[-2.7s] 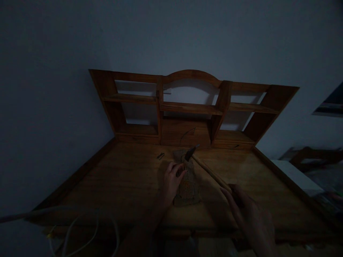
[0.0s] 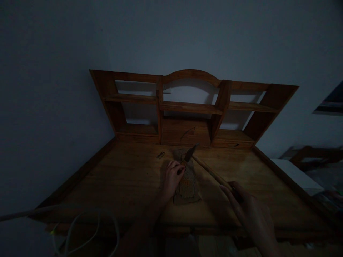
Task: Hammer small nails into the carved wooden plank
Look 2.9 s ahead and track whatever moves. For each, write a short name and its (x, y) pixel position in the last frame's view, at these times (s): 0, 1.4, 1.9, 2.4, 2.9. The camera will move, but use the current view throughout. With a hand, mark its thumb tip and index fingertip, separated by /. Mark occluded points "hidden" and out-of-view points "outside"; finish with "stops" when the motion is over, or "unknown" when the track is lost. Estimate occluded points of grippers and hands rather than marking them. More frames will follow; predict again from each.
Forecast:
wooden-handled hammer: (207, 169) (207, 169) (210, 166) (217, 169) (218, 169)
left hand: (184, 169)/(186, 169) (184, 167)/(187, 167) (184, 168)/(187, 169) (178, 175)/(189, 165) (178, 177)/(188, 165)
right hand: (225, 190)/(226, 188) (222, 186)/(224, 186) (228, 185)/(227, 184) (237, 192)/(233, 191) (236, 192)/(233, 190)

